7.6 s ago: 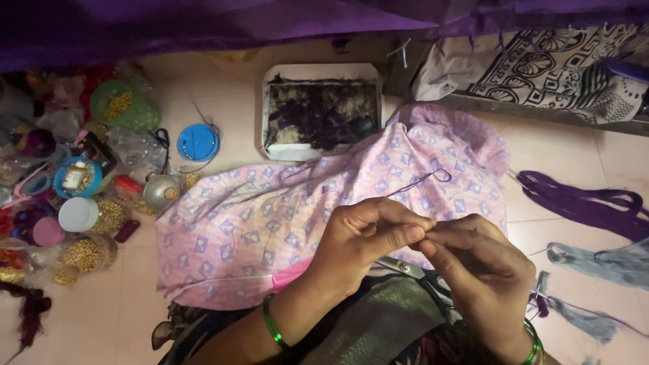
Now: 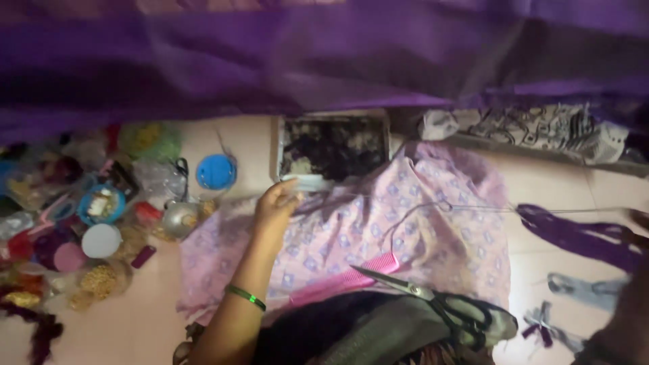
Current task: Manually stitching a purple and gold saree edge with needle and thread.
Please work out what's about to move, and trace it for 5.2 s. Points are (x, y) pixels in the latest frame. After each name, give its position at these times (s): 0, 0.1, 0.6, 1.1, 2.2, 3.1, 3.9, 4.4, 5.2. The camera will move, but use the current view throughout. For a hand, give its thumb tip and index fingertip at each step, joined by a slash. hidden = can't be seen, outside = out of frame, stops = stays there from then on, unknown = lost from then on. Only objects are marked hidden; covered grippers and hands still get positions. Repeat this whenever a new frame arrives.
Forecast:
needle with grey thread: hidden (520, 198) (418, 151) (404, 162) (465, 184) (464, 188) (382, 156) (364, 144) (357, 149)
purple and gold saree: (324, 56) (324, 56) (343, 38) (311, 55) (294, 54) (289, 52) (261, 47) (252, 51) (266, 44)
left hand: (298, 193)/(294, 182) (303, 191)/(287, 164) (395, 139)/(395, 137) (386, 157)/(388, 148) (375, 178)/(386, 177) (389, 148)/(391, 139) (375, 160)/(377, 159) (358, 161)/(361, 147) (357, 160)/(359, 143)

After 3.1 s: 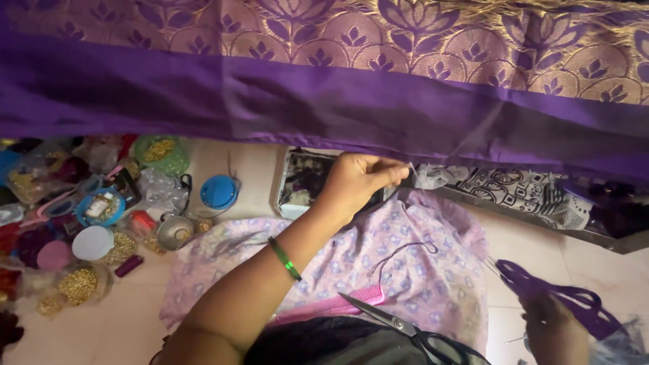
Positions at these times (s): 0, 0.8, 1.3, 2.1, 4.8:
needle with grey thread: (456, 223) (401, 177) (390, 162) (383, 167) (430, 190)
purple and gold saree: (335, 83) (314, 74) (312, 75) (325, 72) (349, 73)
left hand: (404, 174)/(406, 167) (392, 181)/(393, 181) (380, 178)/(386, 165) (379, 177)/(383, 163) (367, 155)/(365, 161)
right hand: (525, 302)/(526, 299) (417, 176)/(411, 175) (407, 171)/(393, 149) (404, 180)/(385, 161) outside/(635, 318)

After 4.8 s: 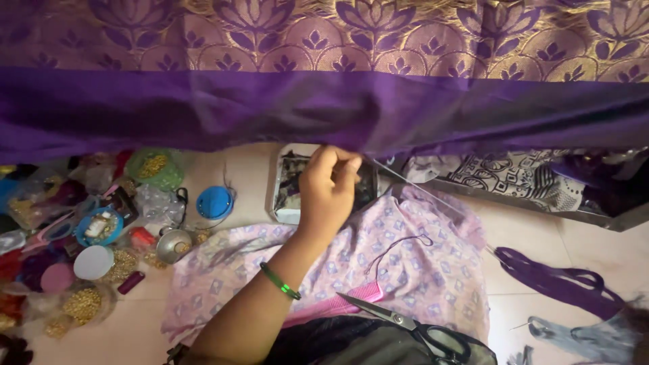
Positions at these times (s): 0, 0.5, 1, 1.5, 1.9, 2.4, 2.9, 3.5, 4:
needle with grey thread: (421, 189) (386, 182) (390, 188) (392, 187) (401, 187) (379, 186) (387, 189) (384, 191) (389, 199)
purple and gold saree: (330, 81) (311, 90) stops
left hand: (355, 160)/(353, 165) (375, 188)/(384, 187) (378, 192)/(379, 194) (383, 192)/(382, 181) (389, 201)/(394, 184) (379, 195)/(375, 190) (378, 197)/(374, 192) (373, 196)/(374, 196) (377, 207)/(379, 205)
right hand: outside/(630, 299) (405, 199)/(399, 186) (400, 188)/(404, 195) (409, 187)/(404, 185) (417, 205)/(401, 193) (390, 187)/(386, 159) (409, 191)/(402, 183) (407, 200)/(401, 197) (398, 219)/(396, 216)

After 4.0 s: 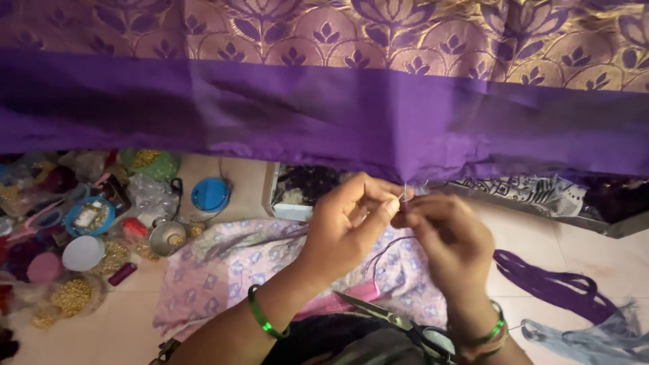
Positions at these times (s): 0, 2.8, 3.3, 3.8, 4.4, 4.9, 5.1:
black-handled scissors: (404, 323) hidden (460, 267) (455, 273) (440, 355) stops
needle with grey thread: (404, 196) (386, 167) (373, 174) (366, 205) (265, 321) (172, 294) hidden
left hand: (391, 204)/(392, 202) (385, 171)/(386, 171) (367, 181)/(367, 182) (355, 193)/(352, 193) (244, 314)/(244, 313) (183, 302)/(175, 287) (310, 247)/(311, 218)

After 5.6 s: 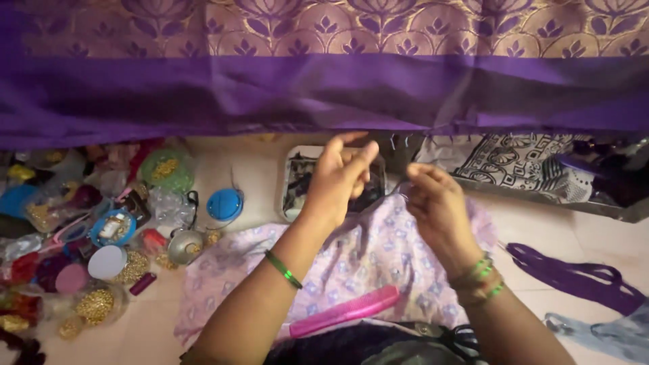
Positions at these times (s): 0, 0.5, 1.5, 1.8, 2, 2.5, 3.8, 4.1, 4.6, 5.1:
needle with purple thread: (404, 180) (374, 180) (361, 168) (353, 206) (390, 203) (440, 244) (355, 153) (374, 177) (370, 175) (431, 172)
purple and gold saree: (330, 66) (313, 68) (293, 78) (296, 77) (298, 71) (308, 73) (322, 69) (312, 71) (309, 70) (306, 71)
left hand: (375, 152)/(372, 147) (375, 152)/(369, 163) (373, 156)/(375, 168) (369, 156)/(365, 176) (364, 159)/(367, 164) (374, 153)/(379, 155) (360, 159)/(364, 146) (357, 160)/(365, 149) (360, 161)/(368, 152) (359, 157)/(363, 152)
right hand: (416, 169)/(415, 168) (387, 166)/(388, 162) (390, 154)/(391, 145) (386, 199)/(383, 196) (413, 242)/(413, 234) (478, 290)/(476, 288) (374, 162)/(363, 145) (412, 163)/(407, 152) (389, 178)/(391, 165) (590, 194)/(584, 197)

